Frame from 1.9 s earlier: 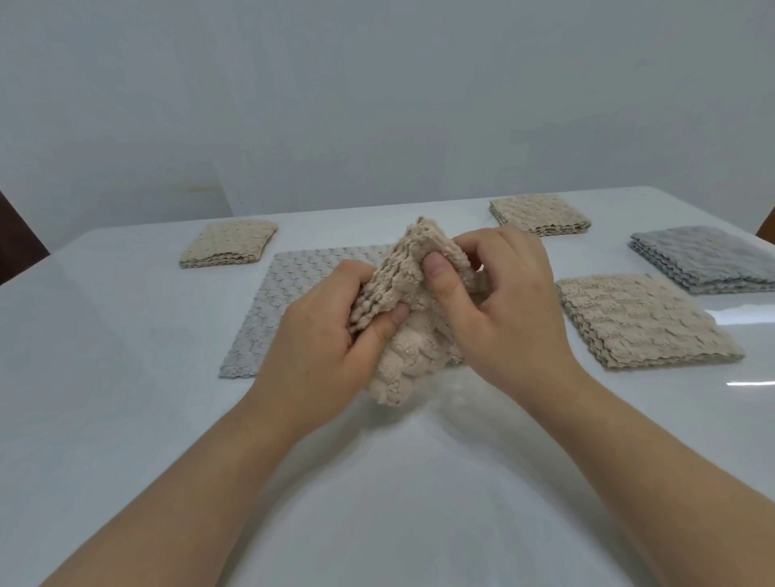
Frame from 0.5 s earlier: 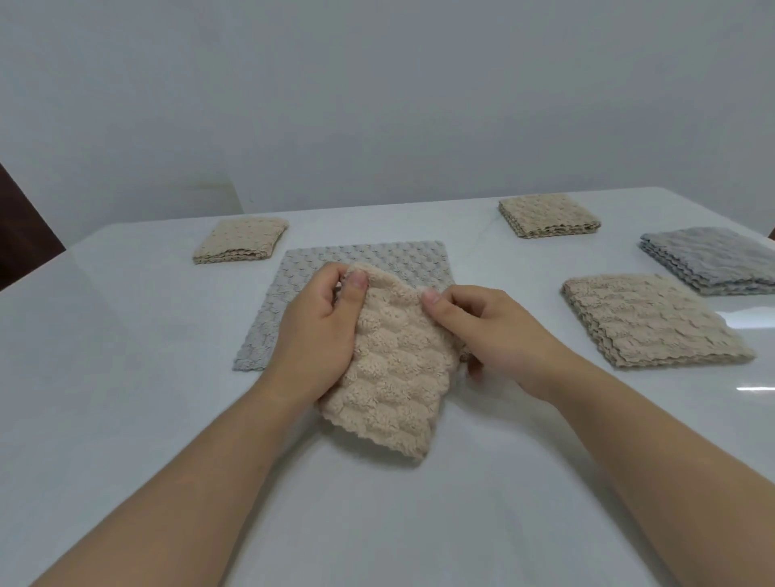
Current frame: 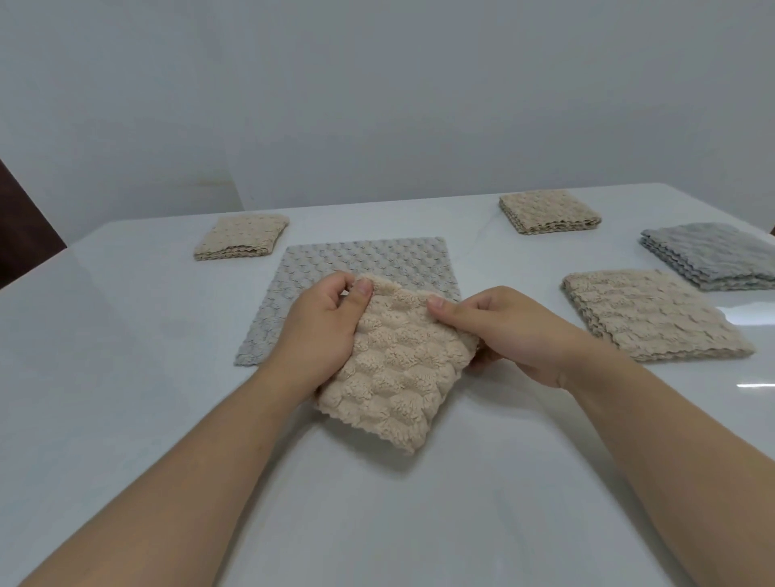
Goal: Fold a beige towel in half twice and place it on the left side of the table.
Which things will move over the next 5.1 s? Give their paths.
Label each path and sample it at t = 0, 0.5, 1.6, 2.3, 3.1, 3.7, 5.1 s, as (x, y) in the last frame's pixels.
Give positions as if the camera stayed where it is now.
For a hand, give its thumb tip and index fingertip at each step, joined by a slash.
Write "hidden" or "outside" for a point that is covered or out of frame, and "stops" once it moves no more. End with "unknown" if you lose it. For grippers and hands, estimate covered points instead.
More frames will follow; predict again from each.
beige textured towel: (397, 361) (396, 348) (392, 295) (421, 305) (411, 290) (422, 302) (398, 305)
left hand: (369, 275)/(374, 299) (352, 271)/(364, 293) (359, 283)/(359, 273) (397, 320)/(379, 276) (368, 313)/(366, 263) (386, 322)/(394, 255) (341, 260)/(343, 288)
right hand: (425, 303)/(433, 346) (432, 301)/(450, 294) (426, 313)/(440, 242) (475, 295)/(462, 277) (453, 316)/(455, 256) (460, 263)/(459, 299) (443, 272)/(452, 301)

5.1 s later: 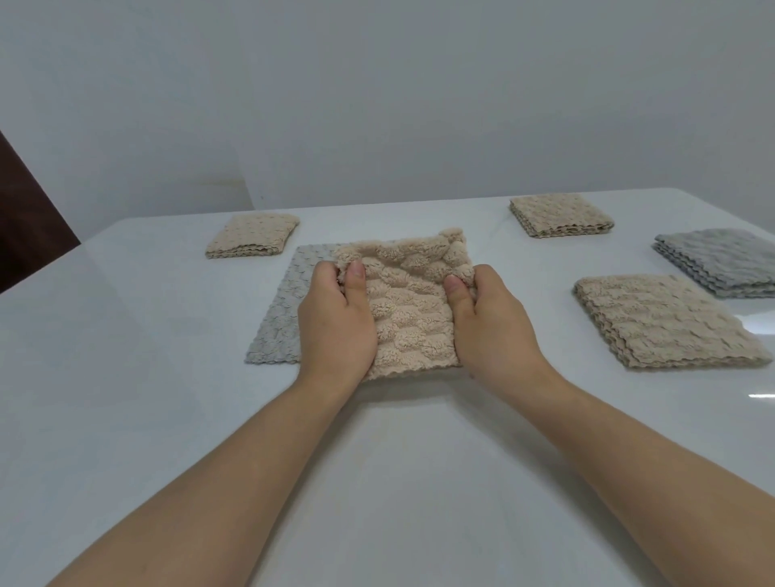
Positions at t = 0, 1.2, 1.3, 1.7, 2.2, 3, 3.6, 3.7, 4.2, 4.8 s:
beige textured towel: (409, 305) (427, 336) (427, 336) (434, 333) (415, 323) (282, 343) (171, 338) (168, 343) (162, 348) (180, 347)
left hand: (353, 259)/(355, 288) (367, 261)/(365, 303) (370, 260)/(370, 301) (391, 275)/(383, 302) (365, 273)/(364, 295) (226, 291)/(232, 315) (152, 289)/(145, 311) (157, 292)/(148, 311) (155, 292)/(169, 278) (174, 310)/(184, 293)
right hand: (455, 273)/(463, 303) (477, 257)/(469, 288) (475, 256)/(469, 289) (480, 253)/(468, 290) (454, 264)/(458, 302) (327, 288)/(338, 307) (217, 313)/(240, 292) (220, 327)/(232, 299) (184, 310)/(194, 278) (191, 332)/(218, 294)

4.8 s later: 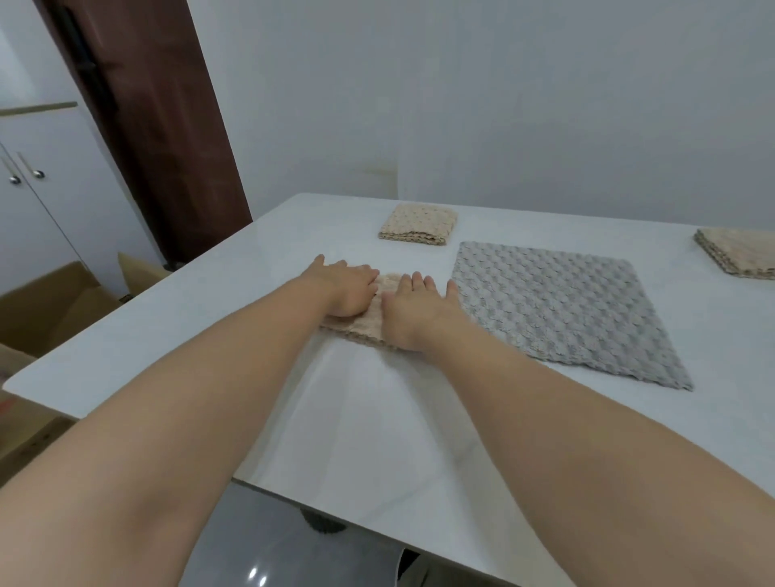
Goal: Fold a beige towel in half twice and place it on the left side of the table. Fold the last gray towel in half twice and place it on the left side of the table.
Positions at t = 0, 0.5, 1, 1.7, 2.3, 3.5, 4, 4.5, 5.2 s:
gray textured towel: (557, 304) (557, 304) (606, 313) (651, 323) (666, 387) (644, 374) (648, 362) (647, 357) (658, 354)
left hand: (371, 279)/(372, 265) (503, 298)/(512, 277) (593, 361)/(557, 321) (586, 349)/(588, 313) (577, 346)/(579, 336) (543, 320)/(542, 273) (546, 310)/(539, 263) (548, 298)/(531, 258) (559, 294)/(539, 286)
right hand: (393, 300)/(409, 272) (602, 290)/(599, 294) (679, 357)/(669, 358) (742, 349)/(741, 357) (748, 366)/(743, 384) (742, 364)/(766, 320) (757, 357)/(773, 307) (767, 332)/outside outside

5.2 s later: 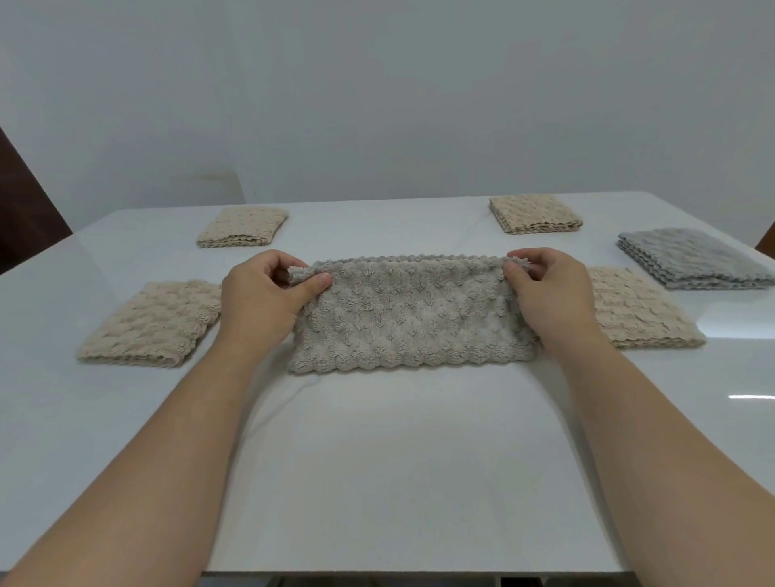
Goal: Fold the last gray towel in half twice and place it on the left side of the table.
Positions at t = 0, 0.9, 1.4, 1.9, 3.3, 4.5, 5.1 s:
gray textured towel: (414, 313) (401, 249) (399, 297) (404, 299) (408, 319) (406, 320) (426, 318)
left hand: (329, 276)/(307, 271) (295, 244)/(287, 238) (305, 323)/(331, 293) (322, 312)/(330, 303) (405, 313)/(404, 287) (357, 306)/(350, 282) (417, 322)/(410, 276)
right hand: (509, 258)/(512, 252) (517, 226)/(525, 223) (498, 280)/(498, 296) (505, 280)/(509, 299) (414, 306)/(413, 282) (464, 294)/(477, 277) (506, 296)/(516, 299)

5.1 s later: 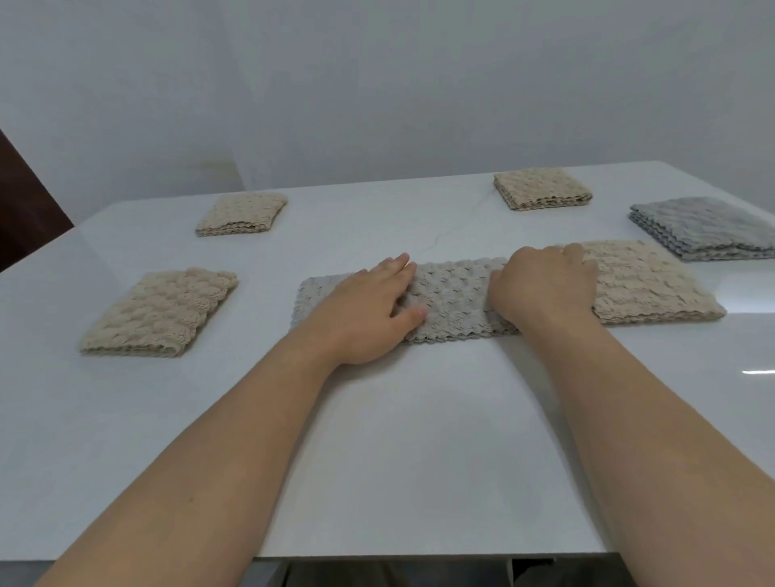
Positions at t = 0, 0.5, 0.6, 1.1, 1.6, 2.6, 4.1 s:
gray textured towel: (430, 299) (429, 301) (430, 299) (439, 294) (412, 327) (366, 317) (388, 311)
left hand: (421, 304)/(412, 257) (420, 315)/(413, 266) (420, 315)/(413, 266) (461, 329)/(452, 286) (395, 293)/(408, 258) (343, 270)/(349, 283) (346, 231)/(347, 226)
right hand: (512, 273)/(523, 277) (491, 258)/(507, 244) (478, 243)/(497, 230) (426, 220)/(452, 205) (407, 254)/(429, 213) (359, 352)/(329, 322) (428, 231)/(436, 252)

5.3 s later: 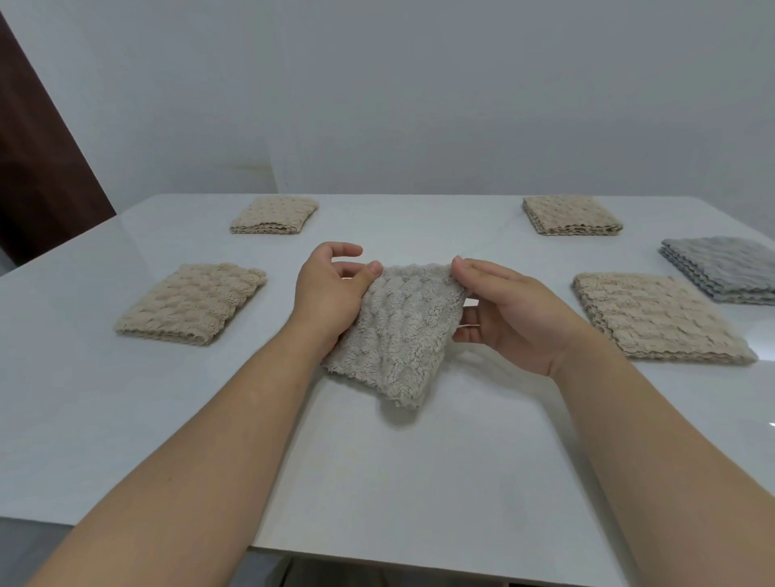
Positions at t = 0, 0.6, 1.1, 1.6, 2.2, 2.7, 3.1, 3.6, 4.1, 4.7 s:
gray textured towel: (397, 333) (416, 320) (415, 309) (387, 287) (410, 301) (419, 296) (416, 276) (410, 271) (415, 271) (426, 303)
left hand: (380, 261)/(361, 251) (399, 259)/(398, 274) (386, 257)/(381, 274) (353, 268)/(363, 275) (376, 256)/(378, 275) (380, 265)/(392, 267) (368, 265)/(380, 260) (364, 244)/(367, 241) (367, 238)/(366, 255) (394, 253)/(386, 270)
right hand: (449, 262)/(432, 287) (458, 262)/(464, 284) (459, 257)/(472, 261) (419, 311)/(433, 246) (464, 292)/(471, 252) (483, 296)/(483, 266) (476, 288)/(461, 249) (480, 281)/(454, 259) (467, 243)/(476, 283) (490, 226)/(473, 289)

